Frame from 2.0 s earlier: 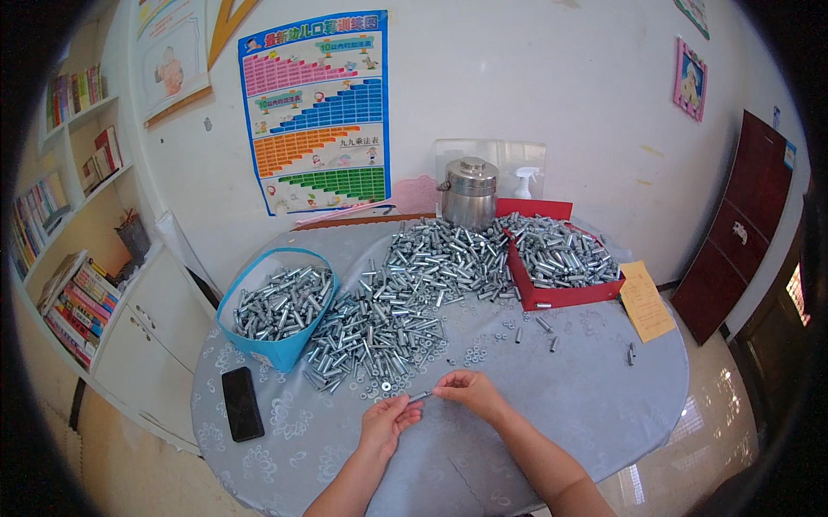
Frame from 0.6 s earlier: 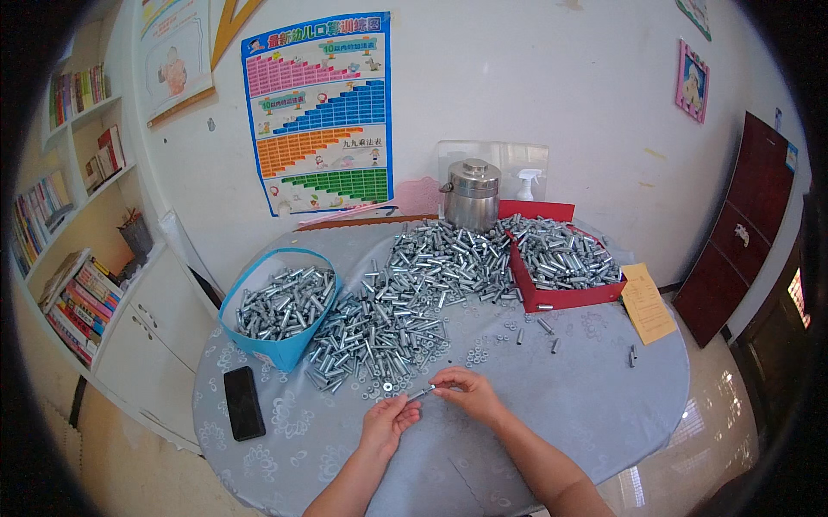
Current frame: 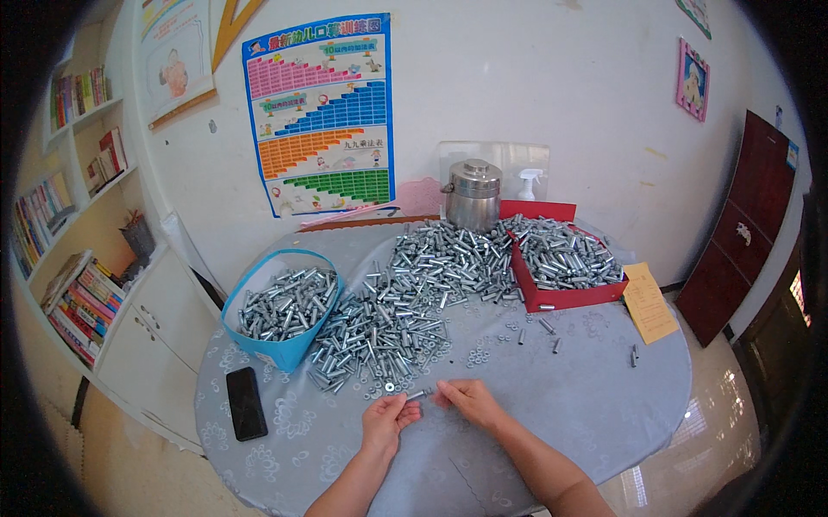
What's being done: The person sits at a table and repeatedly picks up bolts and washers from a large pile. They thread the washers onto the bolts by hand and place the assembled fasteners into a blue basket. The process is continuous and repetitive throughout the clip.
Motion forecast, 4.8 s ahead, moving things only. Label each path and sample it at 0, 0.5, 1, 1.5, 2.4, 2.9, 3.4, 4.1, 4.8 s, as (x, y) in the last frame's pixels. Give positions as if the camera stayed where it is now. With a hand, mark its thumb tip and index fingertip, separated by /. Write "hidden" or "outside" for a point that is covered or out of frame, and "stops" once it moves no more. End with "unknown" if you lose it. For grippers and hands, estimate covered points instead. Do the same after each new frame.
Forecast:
silver sleeve anchor bolt: (418, 394) (408, 388) (307, 317) hidden hidden hidden hidden hidden hidden
silver sleeve anchor bolt: hidden hidden hidden (331, 380) (341, 374) (361, 382) (379, 384) (410, 391) (414, 397)
silver metal sleeve: hidden hidden hidden hidden hidden hidden (412, 373) (433, 376) hidden
left hand: (401, 396)/(406, 399) (393, 392)/(395, 393) (308, 318)/(307, 313) (338, 383)/(330, 378) (350, 372)/(345, 371) (371, 379)/(371, 377) (378, 386)/(378, 382) (399, 395)/(405, 391) (406, 396)/(414, 392)
right hand: (440, 387)/(438, 399) (437, 388)/(430, 403) (451, 373)/(443, 386) (450, 374)/(442, 386) (411, 378)/(418, 372) (410, 376)/(420, 371) (415, 379)/(417, 368) (433, 382)/(434, 375) (422, 398)/(423, 387)

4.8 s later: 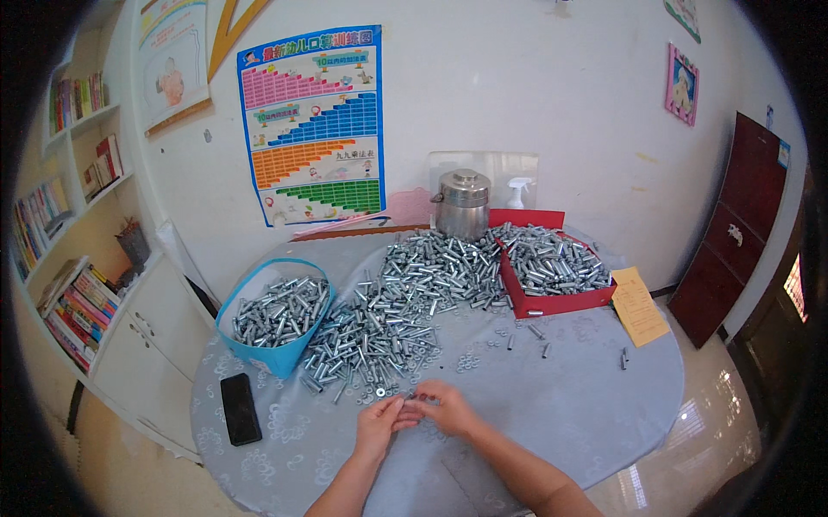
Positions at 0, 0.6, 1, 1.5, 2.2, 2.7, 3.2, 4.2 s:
right hand: (413, 403)/(414, 392) (473, 346)/(475, 342) (472, 348)/(477, 343) (472, 349)/(479, 343) (441, 363)/(440, 361) (426, 383)/(422, 383) (416, 388)/(414, 380) (421, 392)/(420, 387)

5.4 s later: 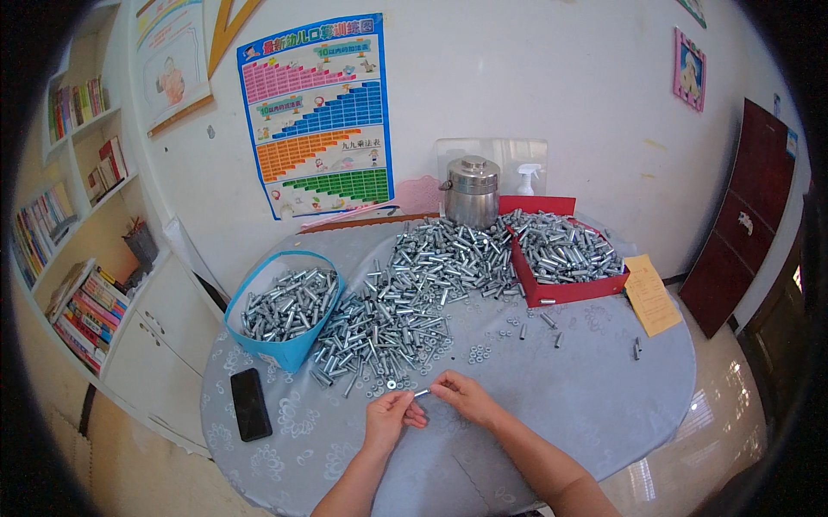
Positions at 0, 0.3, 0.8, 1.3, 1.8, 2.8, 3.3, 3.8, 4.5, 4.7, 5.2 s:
silver sleeve anchor bolt: hidden hidden hidden hidden hidden hidden (350, 387) (358, 402) (376, 396) (405, 396) (420, 402)
left hand: (410, 394)/(417, 399) (404, 394)/(413, 405) (403, 391)/(415, 404) (397, 390)/(408, 401) (400, 390)/(410, 402) (335, 358)/(331, 351) (359, 393)/(349, 385) (363, 408)/(350, 402) (391, 400)/(382, 387) (421, 402)/(411, 385) (429, 414)/(421, 395)
right hand: (434, 389)/(435, 391) (431, 397)/(430, 389) (440, 380)/(437, 390) (438, 383)/(431, 391) (431, 388)/(431, 388) (439, 381)/(435, 383) (436, 385)/(435, 385) (434, 388)/(434, 386) (425, 393)/(423, 391) (422, 394)/(418, 393) (434, 388)/(434, 386)

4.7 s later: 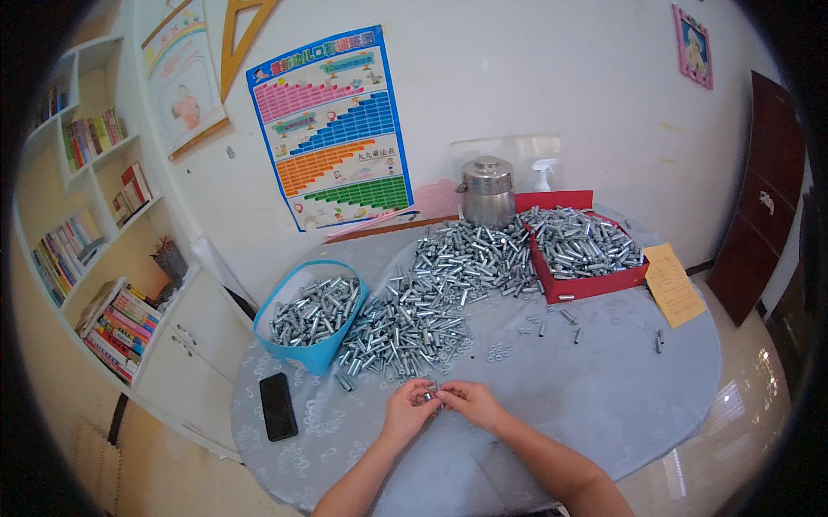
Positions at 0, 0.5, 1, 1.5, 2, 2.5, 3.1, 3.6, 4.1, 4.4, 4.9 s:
silver sleeve anchor bolt: (426, 396) (441, 401) (435, 404) (394, 383) (402, 389) (413, 397) (428, 389) (429, 388) (438, 393) stops
left hand: (441, 400)/(432, 385) (450, 413)/(442, 394) (449, 412)/(443, 403) (402, 383)/(395, 373) (393, 380)/(393, 379) (400, 384)/(409, 389) (416, 389)/(422, 389) (418, 390)/(422, 390) (424, 394)/(430, 395) stops
right hand: (443, 393)/(439, 392) (453, 387)/(454, 385) (445, 402)/(444, 395) (443, 387)/(443, 378) (436, 391)/(440, 387) (428, 396)/(428, 390) (447, 375)/(447, 368) (486, 358)/(486, 353) (453, 384)/(451, 382) (447, 393)/(445, 383) (495, 369)/(495, 359)

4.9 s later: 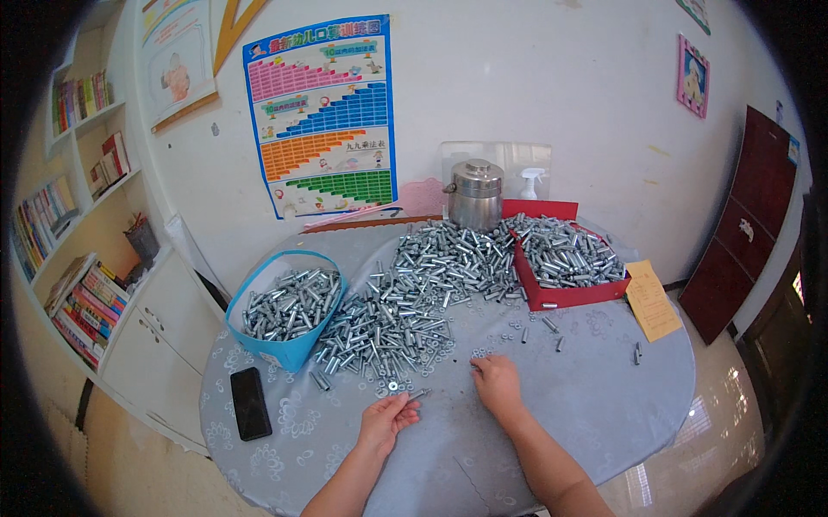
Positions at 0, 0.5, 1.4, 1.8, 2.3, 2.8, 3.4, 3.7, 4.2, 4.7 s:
silver sleeve anchor bolt: (415, 397) (414, 396) (418, 399) (417, 395) (413, 393) (341, 353) hidden hidden hidden hidden
left hand: (403, 396)/(409, 399) (401, 397)/(406, 399) (404, 398)/(408, 401) (401, 396)/(407, 398) (396, 394)/(402, 396) (329, 354)/(333, 355) (329, 370)/(324, 365) (335, 379)/(324, 372) (378, 397)/(370, 395) (383, 398)/(374, 395)
right hand: (475, 373)/(476, 363) (466, 379)/(471, 371) (435, 397)/(434, 392) (439, 384)/(435, 398) (438, 386)/(430, 396) (447, 374)/(439, 390) (443, 378)/(438, 390) (444, 379)/(439, 390) (435, 390)/(434, 388) (432, 396)/(432, 387)

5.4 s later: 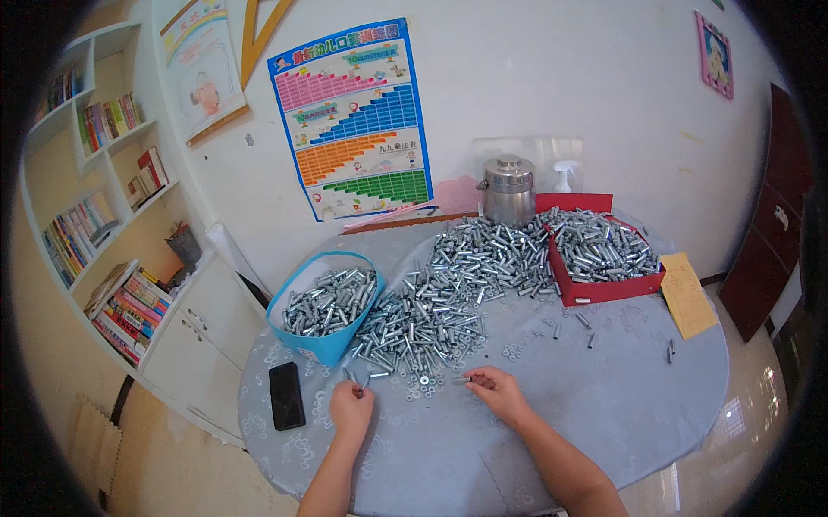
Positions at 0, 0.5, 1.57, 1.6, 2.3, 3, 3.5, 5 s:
silver sleeve anchor bolt: (462, 380) (458, 384) (425, 391) (419, 388) (412, 386) (424, 391) (407, 384) (418, 388)
left hand: (364, 391)/(359, 394) (415, 399)/(414, 397) (416, 398)/(419, 394) (412, 395)/(414, 391) (405, 392)/(407, 389) (411, 396)/(415, 395) (397, 389)/(402, 389) (406, 393)/(410, 393)
right hand: (469, 386)/(468, 375) (465, 388)/(464, 379) (455, 397)/(452, 389) (456, 394)/(454, 387) (444, 391)/(449, 383) (439, 383)/(439, 377) (436, 388)/(435, 380) (440, 395)/(441, 386)

